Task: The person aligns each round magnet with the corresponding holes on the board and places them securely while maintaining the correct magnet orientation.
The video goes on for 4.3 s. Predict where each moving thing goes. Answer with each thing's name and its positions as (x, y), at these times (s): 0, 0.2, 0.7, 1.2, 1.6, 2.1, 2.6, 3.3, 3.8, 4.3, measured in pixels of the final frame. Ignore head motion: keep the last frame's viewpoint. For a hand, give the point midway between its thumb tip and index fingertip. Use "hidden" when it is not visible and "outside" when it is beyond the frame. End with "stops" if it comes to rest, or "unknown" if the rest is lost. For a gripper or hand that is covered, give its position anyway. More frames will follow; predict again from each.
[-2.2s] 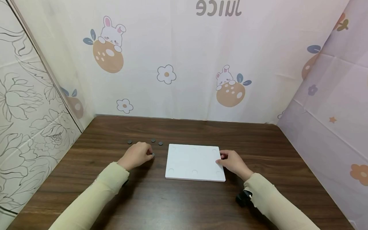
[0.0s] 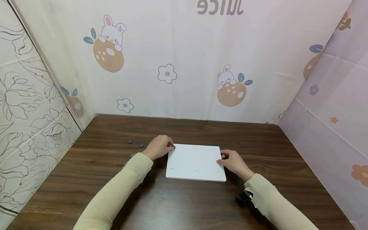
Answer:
left hand: (178, 148) (178, 149) (179, 149) (179, 149) (179, 149) (179, 149) (177, 146) (164, 140) (166, 141) (167, 143)

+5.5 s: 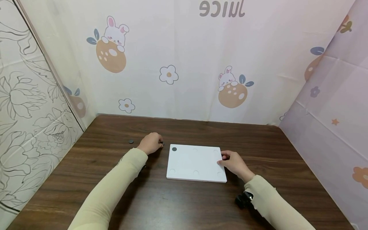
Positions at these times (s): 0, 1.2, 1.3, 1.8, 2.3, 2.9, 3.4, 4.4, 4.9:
round dark gray magnet: (162, 144) (163, 148) (163, 148) (165, 149) (166, 153) (171, 161) (173, 167) (173, 171) (173, 171)
left hand: (168, 145) (168, 150) (168, 150) (170, 151) (172, 155) (176, 164) (178, 170) (178, 174) (178, 174)

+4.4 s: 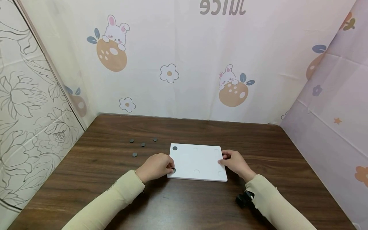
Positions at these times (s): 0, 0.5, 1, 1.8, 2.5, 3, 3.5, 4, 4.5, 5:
left hand: (178, 172) (178, 173) (178, 172) (178, 167) (166, 154) (152, 150) (140, 149) (136, 151) (137, 156) (139, 156)

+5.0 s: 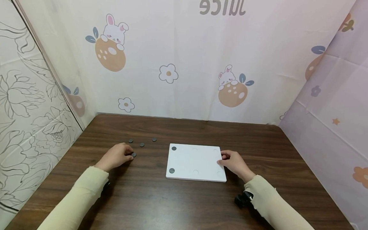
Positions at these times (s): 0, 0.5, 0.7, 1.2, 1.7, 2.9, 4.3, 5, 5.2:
round dark gray magnet: (133, 155) (134, 155) (134, 155) (134, 155) (135, 155) (147, 155) (180, 149) (191, 148) (194, 148)
left hand: (137, 156) (138, 156) (138, 156) (138, 157) (139, 157) (151, 158) (185, 150) (197, 149) (198, 150)

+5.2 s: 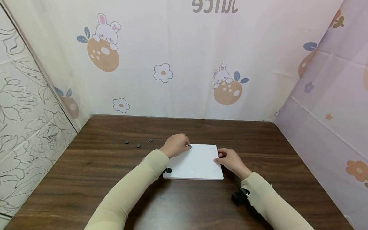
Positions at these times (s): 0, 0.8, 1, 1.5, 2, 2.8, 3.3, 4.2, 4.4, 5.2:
left hand: (194, 148) (196, 149) (196, 149) (196, 150) (196, 149) (186, 140) (175, 136) (157, 134) (155, 135) (155, 140)

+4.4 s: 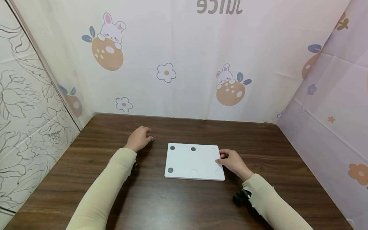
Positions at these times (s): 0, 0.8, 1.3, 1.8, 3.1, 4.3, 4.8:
round dark gray magnet: hidden (152, 139) (153, 140) (153, 141) (165, 145) (183, 157) (190, 162)
left hand: (157, 135) (158, 140) (158, 142) (158, 142) (171, 146) (189, 159) (196, 164)

